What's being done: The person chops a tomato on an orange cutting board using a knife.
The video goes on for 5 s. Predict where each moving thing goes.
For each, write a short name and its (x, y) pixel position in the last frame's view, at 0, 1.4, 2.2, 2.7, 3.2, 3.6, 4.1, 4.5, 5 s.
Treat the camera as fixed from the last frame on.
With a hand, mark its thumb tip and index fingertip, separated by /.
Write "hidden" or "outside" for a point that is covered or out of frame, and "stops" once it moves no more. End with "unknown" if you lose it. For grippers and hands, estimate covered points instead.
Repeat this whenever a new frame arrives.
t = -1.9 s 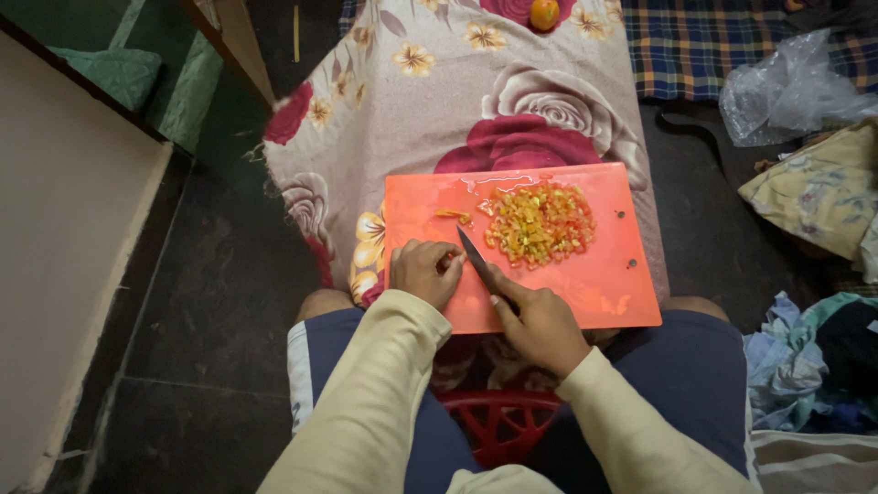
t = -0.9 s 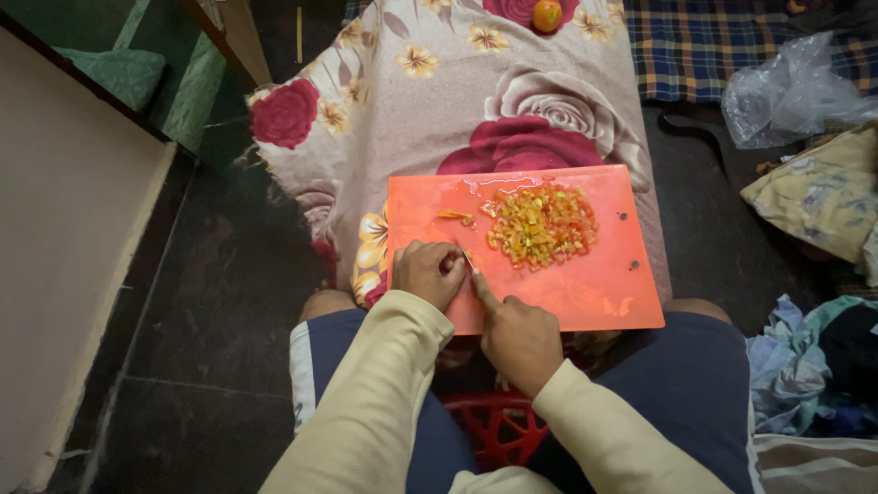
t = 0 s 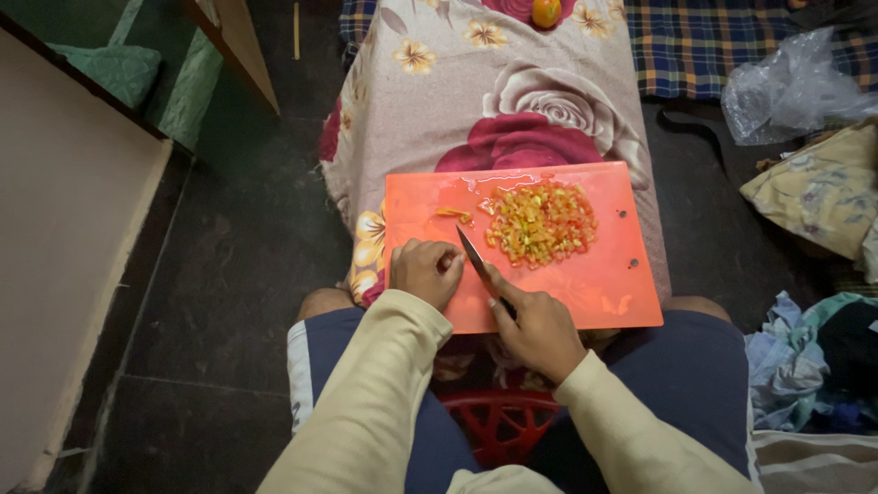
small kitchen knife: (481, 269) (476, 268) (489, 294) (507, 277) (506, 281) (502, 275) (483, 268) (479, 268) (476, 266)
right hand: (496, 306)/(486, 262) (488, 312)/(478, 267) (512, 339)/(500, 294) (524, 312)/(518, 270) (527, 313)/(517, 279) (514, 309)/(514, 272) (495, 306)/(490, 259) stops

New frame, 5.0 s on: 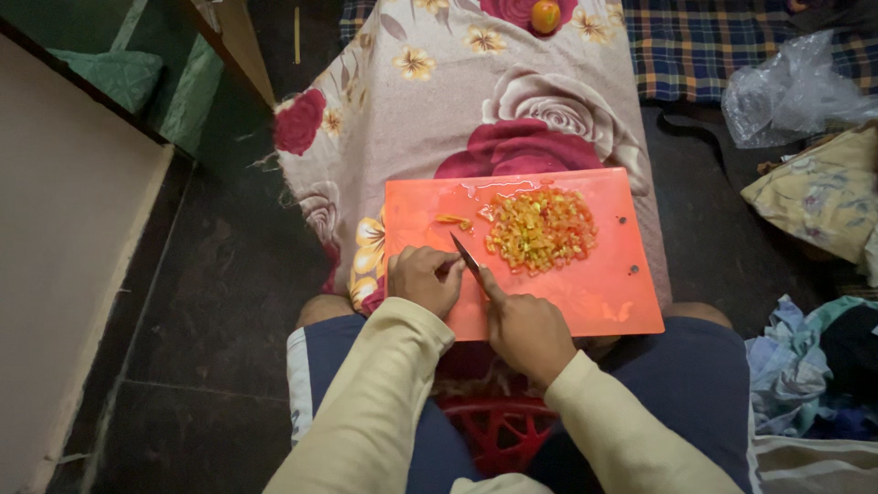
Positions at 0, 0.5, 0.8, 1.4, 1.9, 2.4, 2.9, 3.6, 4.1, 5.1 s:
small kitchen knife: (476, 270) (490, 294) (492, 288) (498, 295) (525, 291) (499, 285) (490, 290) stops
left hand: (462, 265)/(456, 260) (457, 263)/(453, 260) (448, 251)/(446, 247) (463, 261)/(446, 245) (447, 265)/(448, 247) (454, 270)/(455, 251) (458, 266)/(459, 258) (460, 264)/(458, 259) (462, 266)/(456, 262) (439, 254)/(437, 239)
right hand: (493, 309)/(486, 267) (513, 342)/(502, 295) (517, 332)/(500, 290) (523, 336)/(508, 298) (537, 327)/(533, 294) (509, 321)/(507, 286) (499, 327)/(498, 290) (504, 324)/(501, 290) (497, 318)/(494, 287) (506, 320)/(500, 288)

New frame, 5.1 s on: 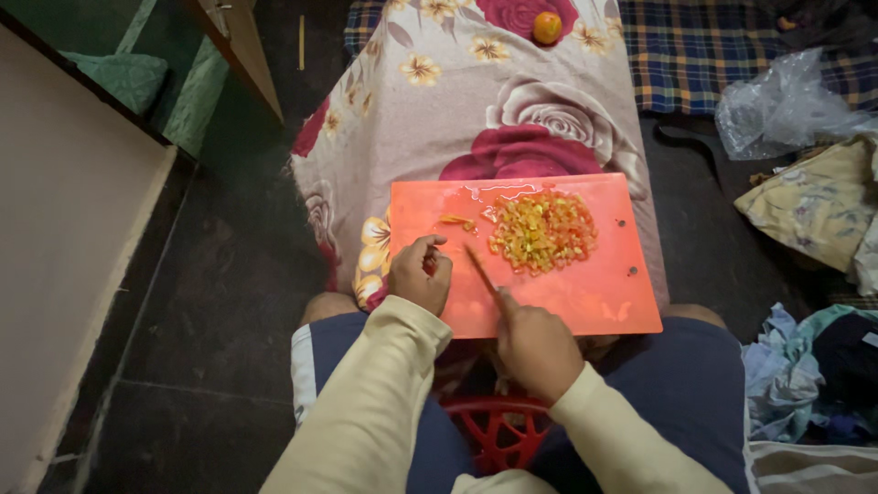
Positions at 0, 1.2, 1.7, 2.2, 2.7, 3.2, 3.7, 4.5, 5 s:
small kitchen knife: (490, 285) (590, 228) (567, 230) (518, 262) (506, 269) (493, 273) (486, 266) (488, 275) (480, 268)
thin tomato strip: (457, 221) (458, 225) (456, 237) (458, 248) (457, 255) stops
left hand: (442, 256)/(440, 242) (451, 246)/(450, 210) (450, 247)/(447, 232) (450, 257)/(450, 247) (454, 264)/(452, 257) stops
right hand: (507, 321)/(501, 290) (608, 248)/(601, 231) (579, 254)/(578, 238) (521, 284)/(525, 262) (514, 299)/(517, 275) (507, 301)/(504, 277) (502, 303)/(497, 271) (503, 312)/(501, 279) (497, 304)/(493, 275)

